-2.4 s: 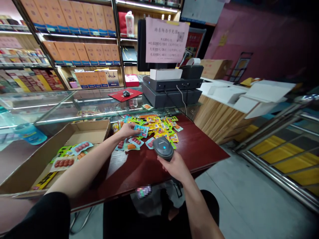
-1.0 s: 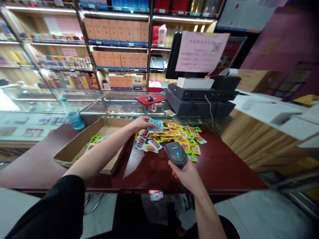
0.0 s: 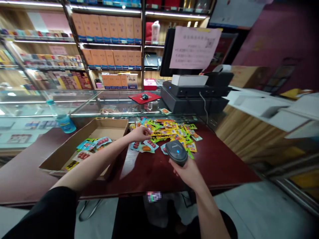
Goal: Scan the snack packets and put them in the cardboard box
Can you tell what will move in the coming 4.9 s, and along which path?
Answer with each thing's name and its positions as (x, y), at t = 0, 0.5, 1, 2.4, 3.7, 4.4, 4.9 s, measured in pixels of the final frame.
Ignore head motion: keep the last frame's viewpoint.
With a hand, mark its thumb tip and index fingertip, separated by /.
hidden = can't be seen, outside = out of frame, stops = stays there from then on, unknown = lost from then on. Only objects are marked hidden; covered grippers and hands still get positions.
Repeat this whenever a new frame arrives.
gray handheld barcode scanner: (176, 152) (177, 153) (178, 154) (175, 156) (163, 151) (186, 157) (184, 156)
blue sausage snack packet: (151, 145) (154, 146) (152, 140) (157, 136) (88, 145) stops
left hand: (152, 138)/(150, 137) (158, 152)/(152, 142) (156, 144)/(152, 141) (158, 136)/(154, 132) (79, 122)/(79, 123) (163, 141)/(161, 139) (159, 154)/(169, 153)
right hand: (169, 160)/(172, 162) (172, 161)/(172, 157) (172, 161)/(173, 159) (170, 164)/(170, 163) (157, 161)/(159, 164) (179, 165)/(180, 167) (178, 164)/(178, 164)

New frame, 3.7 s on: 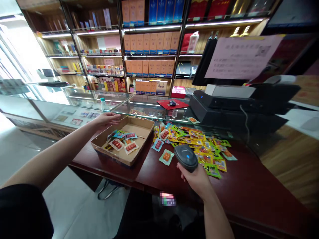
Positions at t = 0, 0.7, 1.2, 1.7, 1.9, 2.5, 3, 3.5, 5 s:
gray handheld barcode scanner: (186, 157) (212, 170) (209, 168) (203, 167) (199, 166) (195, 165) (196, 165) (189, 160) (195, 166)
blue sausage snack packet: (188, 156) (188, 156) (189, 157) (177, 146) (176, 145) (178, 143) (176, 136) (125, 130) (120, 134)
green snack packet with orange sausage: (166, 157) (166, 157) (166, 157) (166, 157) (166, 157) (166, 157) (166, 157) (166, 157) (169, 151)
left hand: (119, 116)/(119, 117) (186, 148)/(185, 145) (180, 160)/(191, 163) (178, 138)/(177, 140) (180, 140)/(176, 141) (180, 144)/(175, 137) (179, 136)/(172, 131) (131, 122)/(128, 121) (172, 158)/(171, 154)
right hand: (178, 164)/(180, 168) (201, 175)/(202, 178) (200, 174)/(200, 175) (195, 172)/(196, 171) (192, 172)/(192, 168) (188, 171)/(189, 169) (187, 171)/(188, 171) (181, 167)/(183, 170) (188, 172)/(189, 168)

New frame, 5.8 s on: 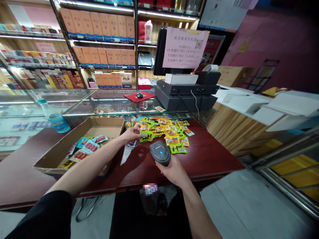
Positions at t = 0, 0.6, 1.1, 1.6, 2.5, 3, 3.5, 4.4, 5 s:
gray handheld barcode scanner: (160, 153) (159, 153) (162, 154) (158, 151) (176, 153) (175, 153) (168, 152) (164, 151) (155, 152)
green snack packet with orange sausage: (146, 136) (146, 137) (145, 134) (98, 119) (91, 137) stops
long yellow sausage packet: hidden hidden hidden hidden hidden (147, 130) (146, 134) (146, 135) (111, 121)
left hand: (147, 137)/(140, 133) (145, 139)/(142, 134) (145, 136)/(139, 132) (95, 118)/(88, 116) (154, 129)/(152, 127) (155, 133)/(154, 131) (142, 136)/(141, 133) (139, 137)/(138, 133) (105, 125)/(100, 122)
right hand: (156, 161)/(155, 156) (156, 162)/(155, 158) (157, 164)/(158, 162) (153, 162)/(155, 161) (172, 161)/(172, 158) (171, 161)/(170, 157) (163, 159)/(164, 158) (160, 159)/(160, 157) (150, 161)/(151, 159)

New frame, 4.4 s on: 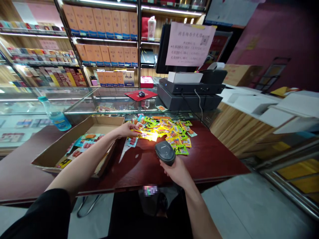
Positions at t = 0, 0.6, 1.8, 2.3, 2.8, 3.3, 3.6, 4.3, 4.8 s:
gray handheld barcode scanner: (165, 152) (156, 153) (173, 155) (176, 156) (171, 157) (171, 156) (171, 156) (156, 155) (156, 154)
long yellow sausage packet: (147, 135) (112, 120) (83, 139) stops
yellow packet of small sausages: hidden hidden hidden (147, 133) (150, 132) (150, 132) (151, 132) (105, 121) (110, 129)
left hand: (140, 137)/(139, 133) (105, 125)/(101, 121) (147, 133)/(149, 130) (145, 134)/(148, 130) (154, 132)/(150, 129) (154, 134)/(150, 129) (154, 132)/(150, 129) (106, 121)/(99, 119) (104, 122)/(99, 123)
right hand: (160, 161)/(161, 158) (150, 162)/(152, 160) (167, 163)/(168, 161) (171, 164)/(171, 161) (166, 164)/(165, 161) (166, 164)/(165, 161) (166, 164)/(167, 163) (150, 165)/(153, 165) (150, 163)/(153, 164)

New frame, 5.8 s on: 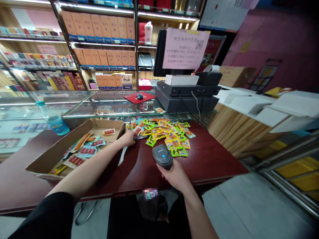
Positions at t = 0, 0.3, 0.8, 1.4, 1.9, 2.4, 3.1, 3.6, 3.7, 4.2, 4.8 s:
gray handheld barcode scanner: (162, 157) (163, 157) (162, 157) (162, 157) (164, 157) (153, 156) (171, 157) (193, 161) (197, 162) (185, 159) (151, 156)
blue sausage snack packet: (132, 140) (139, 137) (142, 138) (142, 138) (139, 131) (121, 134) (93, 140) (93, 140) (93, 140) hidden hidden
green snack packet with black lettering: (178, 152) (178, 152) (178, 152) (178, 152) (178, 152) (178, 152) (178, 152) (178, 152) (178, 152) (166, 147) (139, 139)
left hand: (134, 142)/(138, 139) (140, 140)/(139, 134) (143, 140)/(140, 136) (142, 139)/(141, 136) (140, 132)/(136, 129) unknown
right hand: (158, 164)/(158, 160) (158, 165)/(158, 162) (156, 166)/(156, 164) (156, 165)/(156, 165) (156, 166)/(159, 166) (146, 166)/(149, 166) (164, 165)/(167, 165) (185, 167)/(186, 170) (188, 167)/(190, 170) (177, 165)/(180, 169) (145, 164)/(147, 163)

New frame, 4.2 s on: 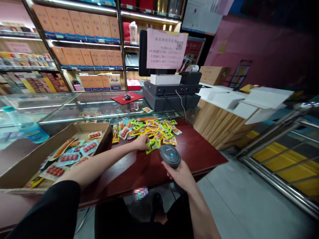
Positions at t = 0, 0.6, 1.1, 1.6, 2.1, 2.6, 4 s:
gray handheld barcode scanner: (170, 155) (137, 156) (139, 155) (139, 157) (136, 155) (130, 156) (169, 156)
green snack packet with black lettering: (153, 145) (125, 140) (125, 139) (125, 139) (113, 127) (76, 143) (76, 143)
left hand: (148, 150)/(147, 144) (124, 141)/(120, 136) (122, 141)/(121, 136) (123, 141)/(120, 137) (108, 128)/(103, 126) (67, 124)/(63, 124) (147, 148)/(148, 144)
right hand: (162, 162)/(166, 165) (131, 164)/(133, 163) (133, 163)/(135, 162) (133, 165)/(135, 165) (129, 166)/(133, 166) (123, 167)/(127, 166) (162, 162)/(165, 166)

